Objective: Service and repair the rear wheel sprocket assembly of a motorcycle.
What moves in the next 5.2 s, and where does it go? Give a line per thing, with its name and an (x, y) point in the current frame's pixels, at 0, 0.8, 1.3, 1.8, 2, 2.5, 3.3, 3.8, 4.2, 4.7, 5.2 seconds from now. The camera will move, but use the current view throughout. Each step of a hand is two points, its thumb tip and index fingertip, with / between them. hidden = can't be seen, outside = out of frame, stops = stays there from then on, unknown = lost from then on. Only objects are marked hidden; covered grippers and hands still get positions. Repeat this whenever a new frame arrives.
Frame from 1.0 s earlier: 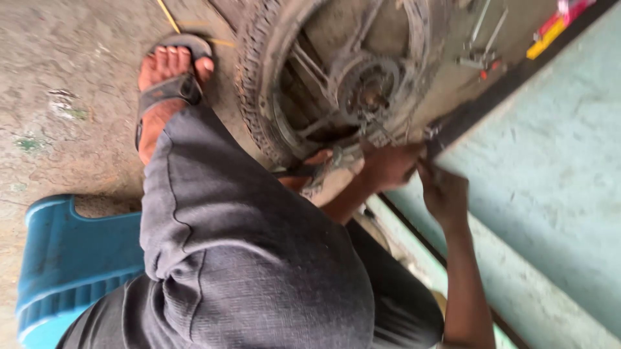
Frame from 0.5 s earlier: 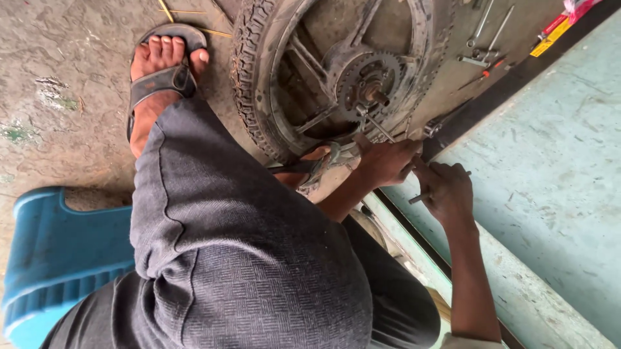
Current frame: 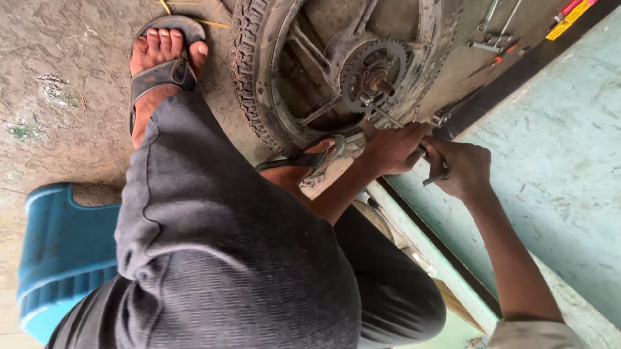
T-handle socket wrench: (408, 135) (422, 127) (421, 125) (414, 132) (414, 133) (411, 133) (416, 128) (417, 133) (438, 141) (429, 136) (428, 135)
left hand: (420, 154)/(426, 130) (470, 155)/(447, 138) (475, 160)/(443, 150) (408, 135)/(414, 123) (410, 134)/(411, 124) (409, 135)/(408, 124) (462, 180)/(452, 119) (457, 180)/(454, 122) (414, 166)/(437, 124) (405, 128)/(421, 110) (406, 129)/(417, 110)
right hand: (429, 150)/(423, 143) (437, 148)/(447, 155) (432, 148)/(444, 158) (427, 152)/(429, 141) (425, 154)/(427, 143) (424, 153)/(427, 143) (430, 164)/(447, 158) (428, 158)/(444, 156) (454, 164)/(450, 151) (446, 151)/(450, 146) (443, 148)/(449, 143)

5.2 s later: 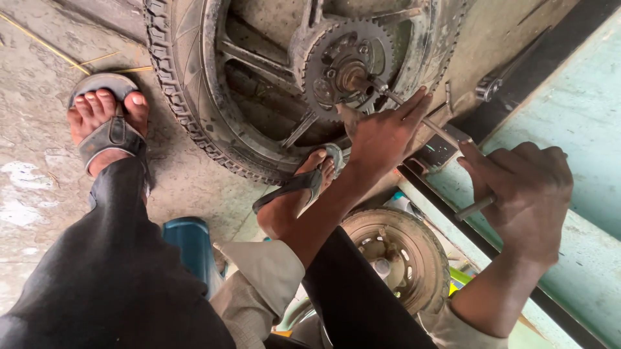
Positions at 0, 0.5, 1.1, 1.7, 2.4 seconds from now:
T-handle socket wrench: (441, 134) (449, 124) (438, 121) (444, 127) (449, 125)
left hand: (417, 125)/(427, 98) (423, 122)/(431, 98) (431, 130)/(436, 93) (438, 126)/(442, 108) (441, 121)/(444, 97)
right hand: (458, 158)/(467, 149) (480, 156)/(482, 142) (469, 167)/(457, 154) (506, 142)/(516, 115) (547, 153)/(607, 124)

